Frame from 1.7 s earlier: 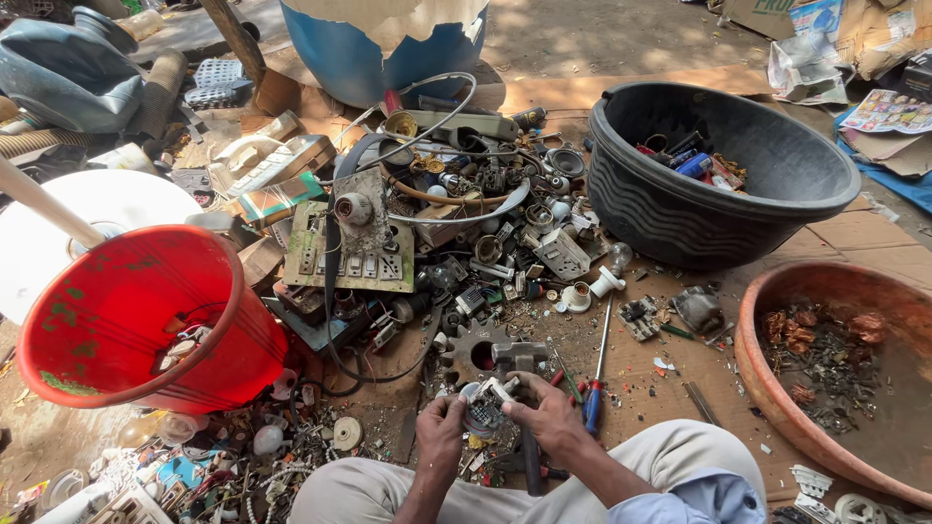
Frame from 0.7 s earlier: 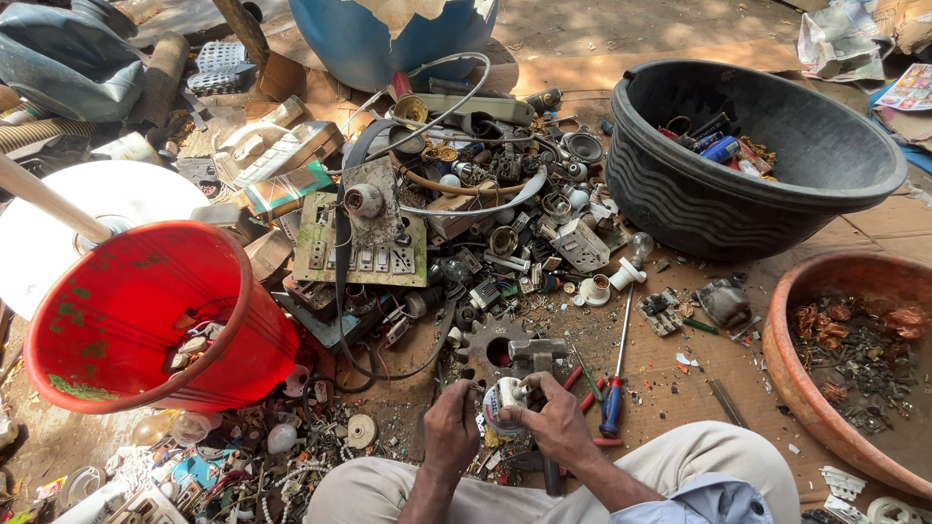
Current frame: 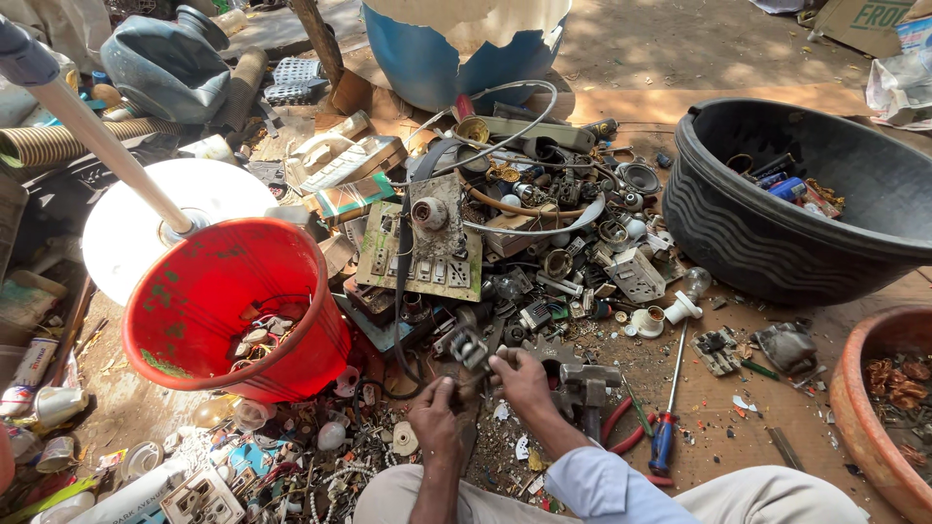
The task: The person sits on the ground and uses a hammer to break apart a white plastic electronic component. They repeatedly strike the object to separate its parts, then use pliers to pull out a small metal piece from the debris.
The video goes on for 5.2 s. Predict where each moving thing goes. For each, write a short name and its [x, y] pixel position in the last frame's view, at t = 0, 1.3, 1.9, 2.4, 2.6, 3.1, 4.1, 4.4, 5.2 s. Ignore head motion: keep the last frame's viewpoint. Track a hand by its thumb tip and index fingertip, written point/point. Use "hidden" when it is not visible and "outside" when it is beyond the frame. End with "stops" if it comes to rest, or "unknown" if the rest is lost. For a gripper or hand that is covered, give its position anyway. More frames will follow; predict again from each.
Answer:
small metal motor with white plastic end: [467, 349] hidden hidden [494, 341] [563, 371] [756, 299] [752, 307] stops
left hand: [444, 380]/[450, 376] [505, 389]/[506, 388] [480, 364]/[460, 332] [498, 358]/[469, 329] [567, 394]/[537, 353] [531, 371]/[509, 343] [492, 392]/[474, 371] [491, 393]/[472, 374] [509, 380]/[492, 366]
right hand: [492, 357]/[494, 355] [630, 365]/[628, 354] [616, 359]/[610, 354] [619, 353]/[601, 361] [560, 375]/[563, 392] [737, 304]/[776, 312] [723, 306]/[716, 298] [662, 339]/[653, 338] [608, 315]/[603, 295]

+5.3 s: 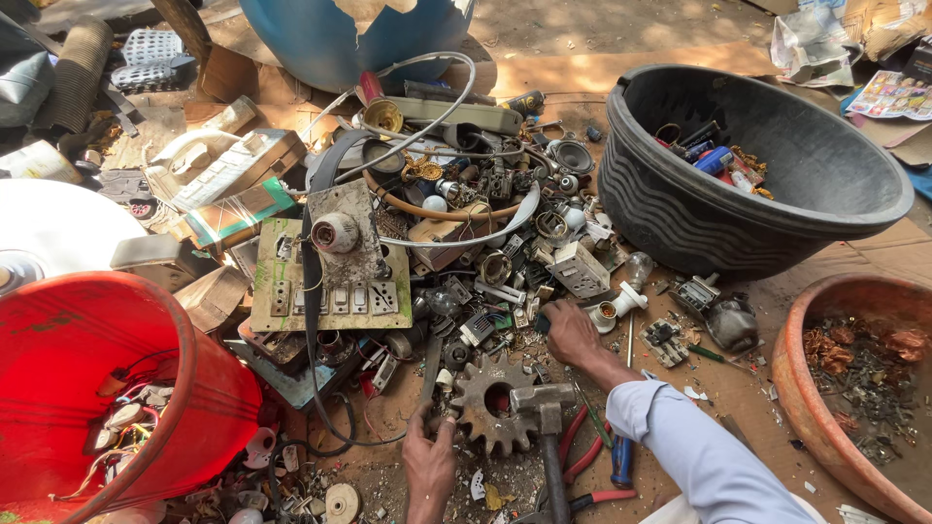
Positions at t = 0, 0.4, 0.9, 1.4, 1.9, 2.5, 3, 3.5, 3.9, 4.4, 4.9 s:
white plastic switch and socket box: [580, 271] [580, 271] [569, 271] [516, 311] [477, 428] [471, 403] [476, 415] [472, 413] [476, 410] [470, 425] [472, 408]
steel hammer with dark handle: [549, 434] [549, 434] [549, 434] [549, 434] [549, 434] [550, 430] [564, 423] [519, 435] [633, 468] [573, 433] [554, 437]
left hand: [448, 421]/[428, 405] [451, 419]/[433, 403] [454, 421]/[435, 404] [457, 414]/[446, 399] [455, 419]/[445, 401] [472, 427]/[449, 422] [476, 454]/[419, 398] [482, 452]/[428, 400] [477, 453]/[428, 401] [470, 470]/[427, 392] [470, 451]/[426, 402]
right hand: [551, 326]/[547, 319] [541, 309]/[534, 312] [580, 288]/[593, 250] [535, 323]/[532, 300] [499, 455]/[503, 400] [533, 448]/[536, 448] [547, 441]/[555, 444] [522, 467]/[536, 424] [590, 484]/[575, 463] [561, 478]/[563, 438] [546, 485]/[541, 458]

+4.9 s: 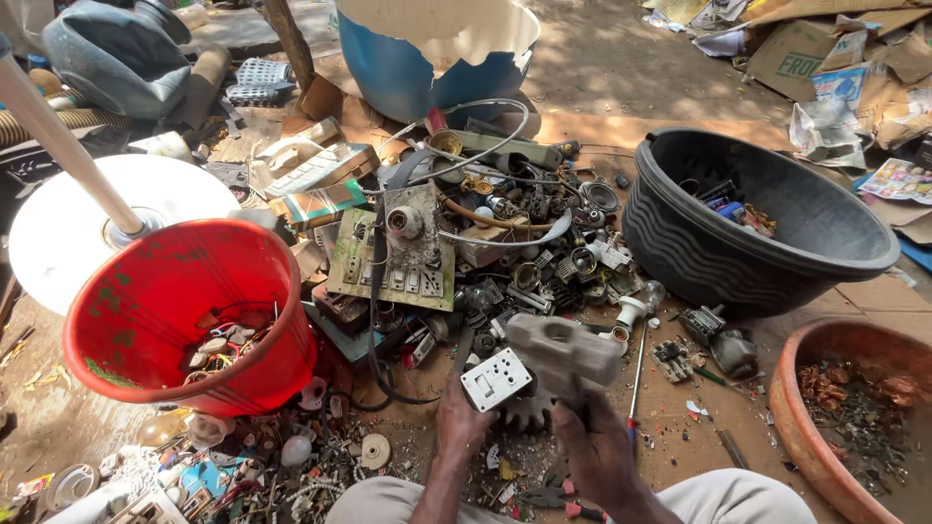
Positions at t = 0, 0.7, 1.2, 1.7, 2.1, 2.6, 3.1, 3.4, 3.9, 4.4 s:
white plastic switch and socket box: [497, 380] [495, 382] [496, 380] [496, 388] [497, 386] [496, 397] [485, 380] [492, 381] [490, 391] [515, 387]
steel hammer with dark handle: [568, 381] [595, 386] [576, 393] [587, 390] [554, 379] [567, 376] [524, 394] [558, 383] [547, 415] [554, 425]
left hand: [491, 416]/[457, 373] [496, 415]/[455, 369] [493, 414]/[455, 370] [485, 397]/[475, 404] [485, 399]/[479, 410] [489, 407]/[474, 408] [487, 396]/[474, 409] [488, 398]/[474, 405] [458, 384]/[478, 388] [501, 402]/[486, 380]
right hand: [560, 410]/[556, 397] [591, 413]/[581, 416] [569, 420]/[574, 408] [576, 417]/[578, 407] [550, 406]/[556, 408] [559, 387]/[567, 402] [521, 416]/[534, 419] [548, 408]/[552, 400] [534, 422]/[548, 430] [520, 411]/[522, 392]

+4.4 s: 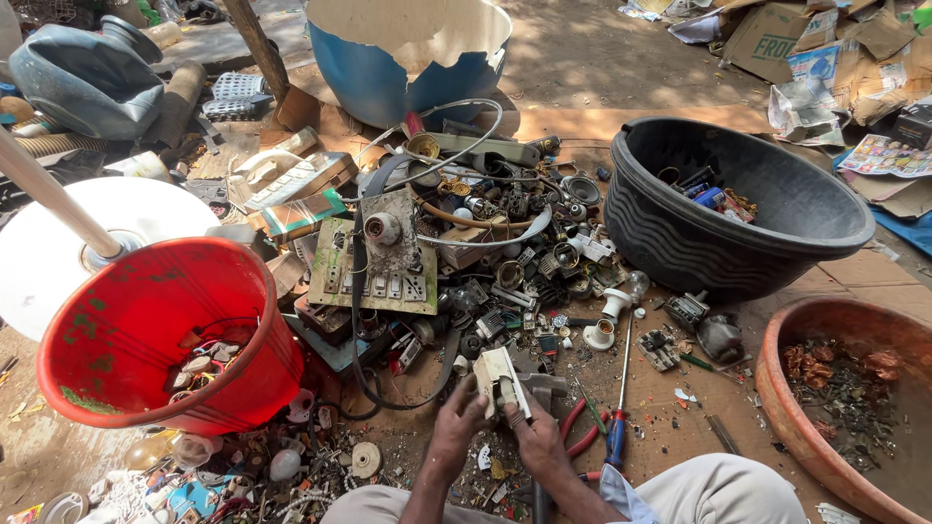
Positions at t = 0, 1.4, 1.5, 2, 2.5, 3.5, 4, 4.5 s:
white plastic switch and socket box: [499, 383] [476, 392] [482, 388] [486, 381] [491, 379] [484, 360] [456, 361] [481, 367]
steel hammer with dark handle: [540, 418] [508, 384] [522, 380] [532, 368] [531, 370] [555, 373] [511, 357] [536, 372]
left hand: [485, 399]/[471, 377] [476, 412]/[460, 391] [482, 408]/[460, 389] [472, 408]/[460, 372] [463, 407]/[464, 370] [478, 397]/[473, 389] [470, 395]/[466, 394] [479, 400]/[477, 389]
right hand: [505, 406]/[508, 387] [510, 425]/[524, 400] [521, 412]/[533, 393] [534, 401]/[549, 383] [530, 397]/[538, 394] [556, 413]/[562, 394] [517, 403]/[527, 373] [538, 406]/[544, 389]

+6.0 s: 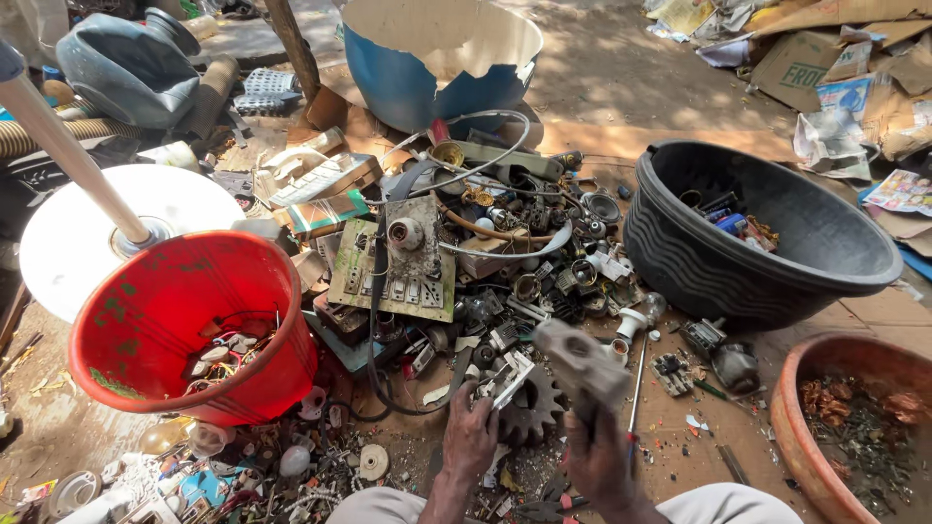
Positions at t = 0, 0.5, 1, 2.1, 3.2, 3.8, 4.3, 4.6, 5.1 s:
white plastic switch and socket box: [507, 380] [510, 390] [448, 366] [491, 443] [457, 411] [459, 420] [473, 433] [472, 437] [486, 415]
steel hammer with dark handle: [584, 390] [577, 377] [574, 425] [574, 432] stops
left hand: [494, 410]/[491, 408] [492, 409]/[490, 403] [426, 389]/[446, 374] [480, 414]/[497, 420] [453, 395]/[459, 395] [445, 396]/[458, 402] [453, 403]/[465, 407] [455, 410]/[474, 416] [489, 432]/[490, 438]
right hand: [564, 409]/[571, 384] [577, 416]/[577, 396] [561, 415]/[567, 428] [516, 435]/[508, 429] [521, 419]/[512, 431] [501, 452]/[493, 452] [506, 456]/[491, 448] [503, 464]/[487, 454] [501, 474]/[493, 452]

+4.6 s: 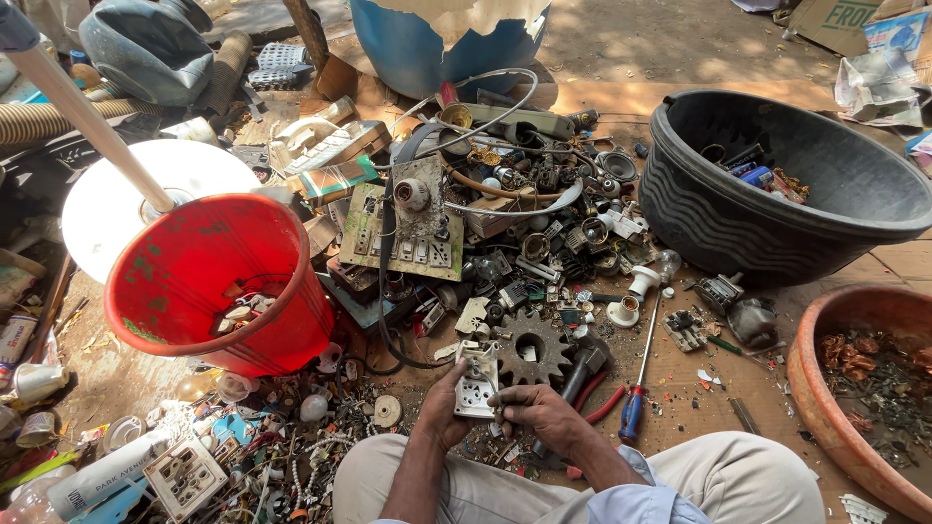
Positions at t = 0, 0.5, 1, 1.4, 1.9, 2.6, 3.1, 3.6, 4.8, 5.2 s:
white plastic switch and socket box: [476, 387] [490, 367] [513, 372] [512, 369] [509, 370] [508, 370] [511, 367] [508, 363] [528, 383] [521, 381]
steel hammer with dark handle: [577, 380] [577, 380] [574, 385] [576, 360] [572, 363] [582, 367] [566, 370] [573, 365] [579, 381] [579, 381]
left hand: [461, 363]/[479, 368] [494, 383]/[496, 390] [490, 367]/[493, 377] [484, 357]/[486, 358] [485, 357]/[485, 362] [482, 363]/[483, 367] [477, 359]/[476, 363] [467, 360]/[477, 372] [532, 410]/[534, 415] [484, 368]/[493, 380]
right hand: [506, 411]/[490, 402] [503, 420]/[496, 400] [556, 390]/[578, 388] [562, 381]/[561, 391] [565, 384]/[560, 399] [562, 395]/[553, 392] [555, 398]/[547, 405] [563, 383]/[559, 403] [551, 383]/[546, 379] [551, 372]/[536, 375]

